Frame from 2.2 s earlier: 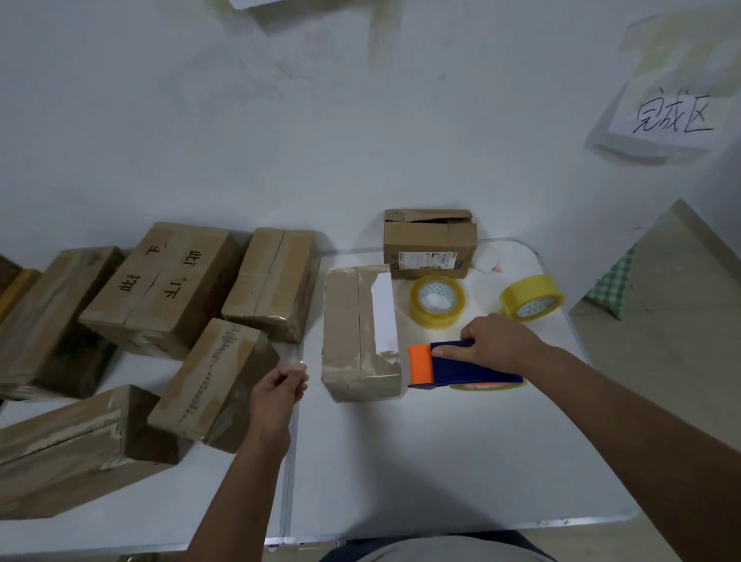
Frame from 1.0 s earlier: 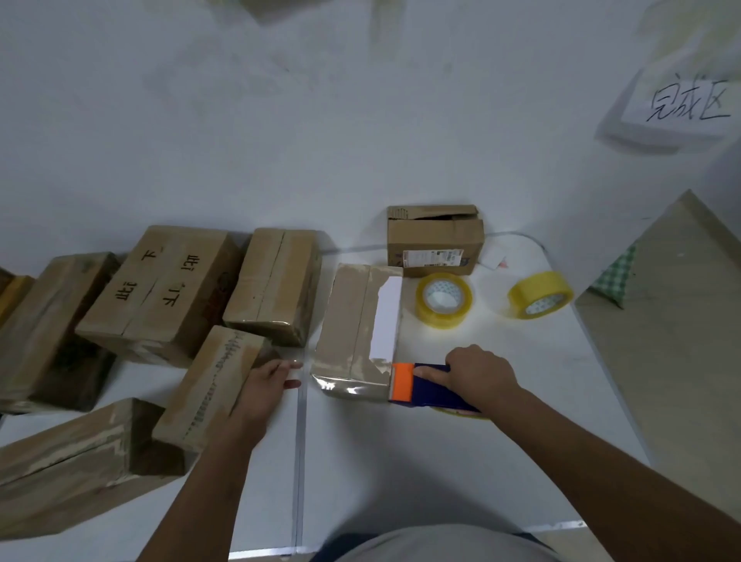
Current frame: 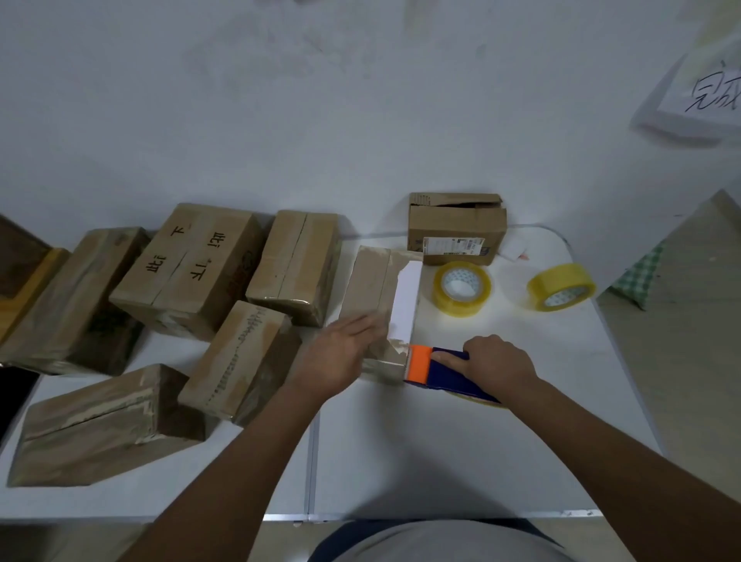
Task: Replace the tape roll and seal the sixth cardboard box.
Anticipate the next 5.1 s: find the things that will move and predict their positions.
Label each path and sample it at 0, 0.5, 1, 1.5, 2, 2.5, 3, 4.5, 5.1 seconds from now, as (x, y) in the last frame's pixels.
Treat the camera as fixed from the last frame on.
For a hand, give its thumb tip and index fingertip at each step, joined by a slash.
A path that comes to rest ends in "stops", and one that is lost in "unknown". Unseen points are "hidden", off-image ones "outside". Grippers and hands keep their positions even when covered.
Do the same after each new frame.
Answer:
blue and orange tape dispenser: (456, 373) (465, 380) (493, 381) (477, 376) (512, 355) (492, 362) stops
left hand: (357, 350)/(387, 326) (407, 334)/(412, 306) (418, 342)/(418, 341) (426, 346)/(417, 353) (425, 347)/(417, 355) (422, 345)/(422, 350) (416, 341)/(418, 342) (404, 368)/(397, 330) (405, 367)/(398, 329)
right hand: (434, 350)/(473, 369) (450, 356)/(487, 371) (475, 353)/(508, 369) (470, 353)/(492, 357) (499, 331)/(522, 337) (462, 358)/(470, 346) (440, 359)/(433, 362) (421, 341)/(420, 346) (418, 339)/(414, 325)

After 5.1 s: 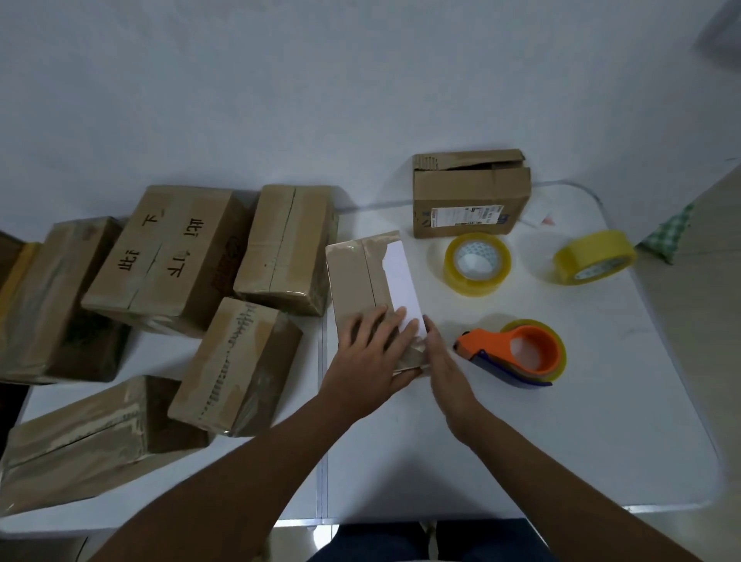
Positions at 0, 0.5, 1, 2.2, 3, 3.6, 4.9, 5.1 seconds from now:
taped cardboard box with blank white label: (375, 304) (377, 312) (373, 312) (380, 311) (382, 313) (376, 323) (381, 342) (379, 343)
left hand: (417, 365)/(406, 321) (335, 314)/(338, 301) (303, 379)/(337, 379) (337, 364)/(343, 366) (346, 387)/(345, 346) (342, 351)/(321, 312) (357, 355)/(379, 324) (419, 402)/(406, 347)
right hand: (431, 334)/(425, 315) (419, 334)/(431, 313) (347, 383)/(342, 325) (346, 382)/(349, 328) (365, 391)/(351, 326) (389, 322)/(406, 292) (437, 363)/(448, 373) (443, 374)/(442, 384)

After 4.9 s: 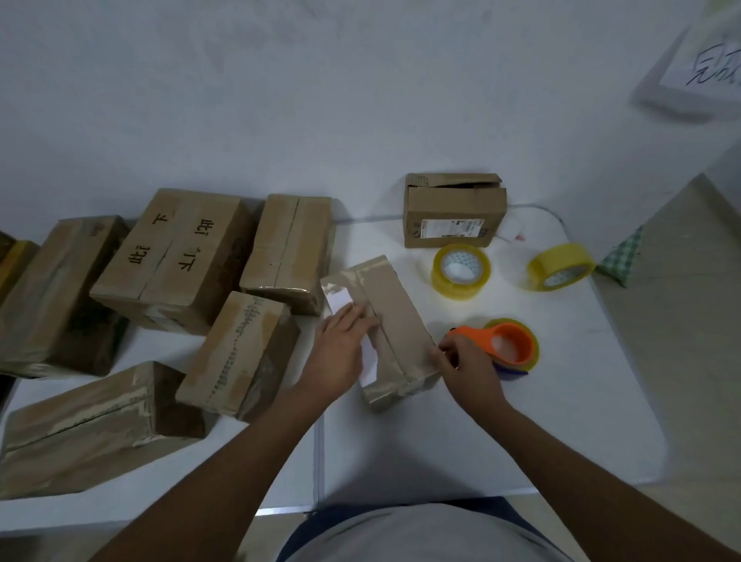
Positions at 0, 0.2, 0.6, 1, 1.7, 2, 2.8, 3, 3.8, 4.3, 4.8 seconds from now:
blue and orange tape dispenser: (496, 348) (496, 348) (492, 344) (491, 345) (472, 280) (432, 301) (455, 317) (465, 324) (501, 356) (506, 352) (498, 353)
taped cardboard box with blank white label: (380, 331) (379, 331) (380, 318) (382, 317) (390, 308) stops
left hand: (359, 342)/(379, 315) (417, 379)/(403, 335) (402, 378)/(398, 323) (389, 388)/(396, 330) (406, 360)/(406, 318) (357, 305)/(369, 302) (384, 295)/(394, 302) (365, 296)/(368, 302) (328, 344)/(330, 354) (321, 350)/(324, 364) (349, 349)/(337, 362)
right hand: (431, 348)/(440, 358) (435, 359)/(435, 368) (478, 362)/(495, 348) (475, 360)/(493, 351) (494, 264)/(486, 283) (432, 274)/(443, 299) (434, 290)/(454, 302) (440, 301)/(462, 310) (464, 334)/(501, 345) (472, 334)/(505, 340) (464, 336)/(500, 339)

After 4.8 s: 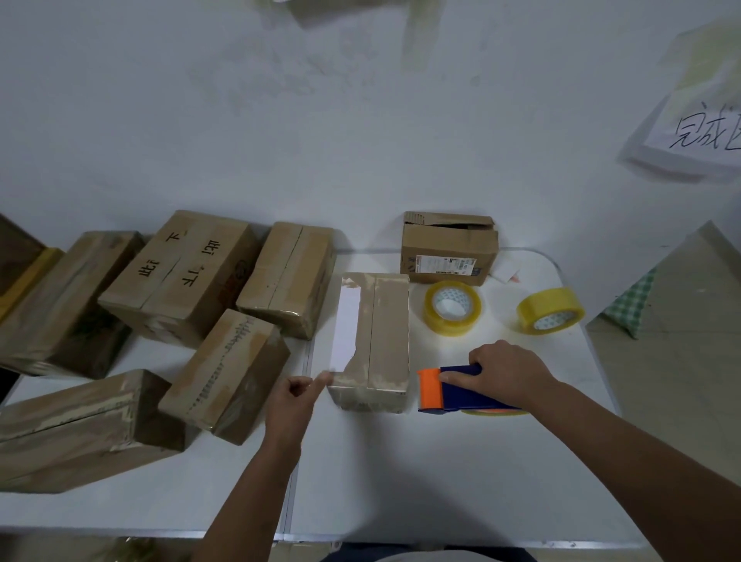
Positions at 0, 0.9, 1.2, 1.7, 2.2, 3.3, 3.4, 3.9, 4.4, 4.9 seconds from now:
blue and orange tape dispenser: (472, 390) (441, 401) (442, 400) (438, 403) (445, 405) (461, 391) (458, 390) (476, 372) (475, 380) (475, 380)
taped cardboard box with blank white label: (370, 341) (370, 341) (370, 341) (370, 334) (369, 330) (361, 335) (361, 335) (360, 334) (357, 335) (355, 336)
left hand: (328, 373)/(316, 385) (290, 352)/(300, 364) (279, 346)/(281, 359) (331, 384)/(358, 363) (397, 366)/(409, 338) (402, 374)/(398, 373) (404, 375)/(399, 374) (403, 374)/(400, 372) (401, 375)/(397, 368) (385, 394)/(387, 358)
right hand: (438, 370)/(477, 377) (414, 378)/(451, 388) (415, 380)/(452, 390) (414, 380)/(452, 394) (427, 383)/(465, 395) (453, 379)/(477, 374) (447, 376)/(472, 372) (476, 382)/(484, 367) (421, 382)/(415, 377) (437, 378)/(434, 383)

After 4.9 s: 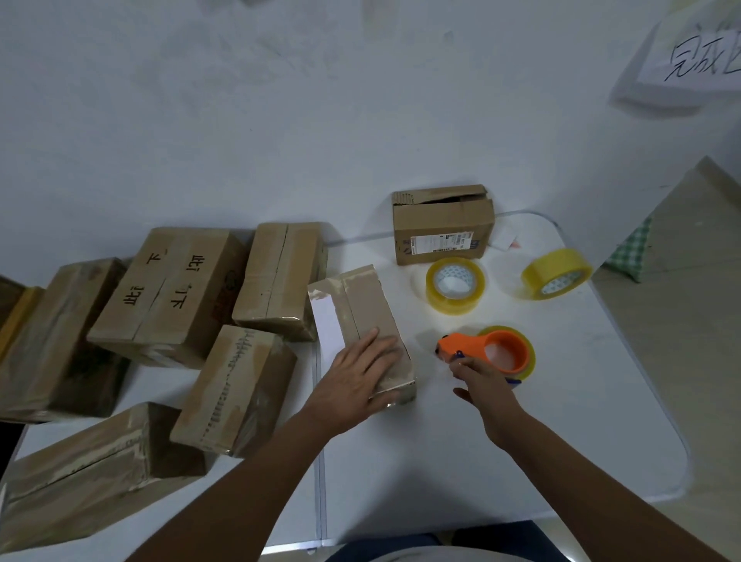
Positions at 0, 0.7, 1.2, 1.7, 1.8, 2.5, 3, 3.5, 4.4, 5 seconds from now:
left hand: (400, 390)/(397, 351) (406, 395)/(400, 348) (403, 395)/(401, 350) (405, 393)/(399, 348) (405, 393)/(397, 344) (302, 354)/(306, 343) (292, 390)/(303, 388) (312, 390)/(315, 391) (323, 402)/(343, 386) (331, 403)/(320, 347)
right hand: (451, 364)/(449, 369) (436, 350)/(439, 362) (407, 354)/(404, 354) (407, 359)/(398, 346) (406, 358)/(398, 344) (347, 374)/(356, 327) (329, 400)/(336, 347) (332, 401)/(339, 346) (352, 412)/(341, 344) (346, 420)/(335, 347)

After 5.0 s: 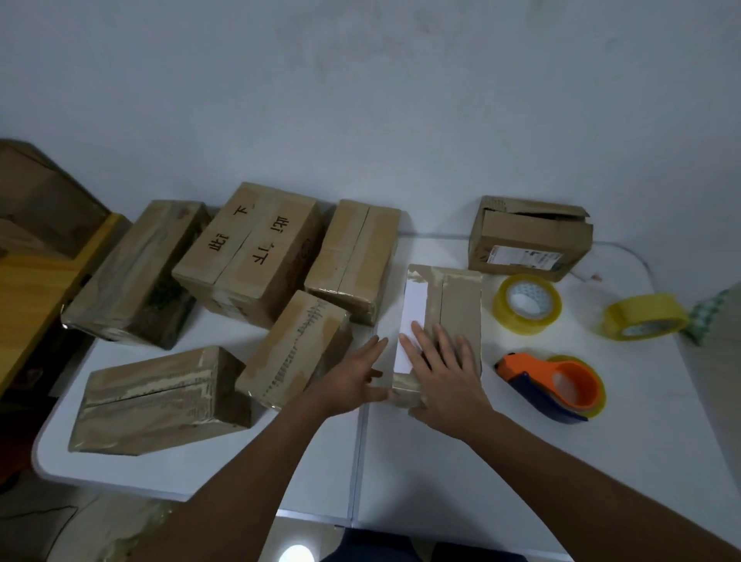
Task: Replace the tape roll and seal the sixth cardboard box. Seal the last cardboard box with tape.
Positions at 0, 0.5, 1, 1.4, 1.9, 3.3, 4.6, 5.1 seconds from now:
blue and orange tape dispenser: (552, 386) (552, 386) (552, 386) (552, 386) (552, 386) (552, 386) (549, 316) (515, 370)
taped cardboard box with blank white label: (439, 336) (422, 308) (417, 263) (420, 251) stops
small cardboard box with printed shipping label: (529, 238) (529, 238) (529, 238) (529, 238) (535, 225) (438, 388) (462, 385) (479, 395)
left hand: (393, 392)/(390, 334) (435, 352)/(417, 304) (449, 290)/(448, 262) (492, 239)/(480, 213) (503, 228)/(489, 216) (390, 403)/(375, 375) (461, 410)/(471, 365) (478, 410)/(477, 349)
right hand: (403, 412)/(405, 338) (473, 315)/(462, 310) (545, 274)/(544, 275) (589, 234)/(604, 238) (577, 229)/(587, 223) (501, 406)/(505, 396) (564, 306)/(564, 326) (511, 344)/(521, 363)

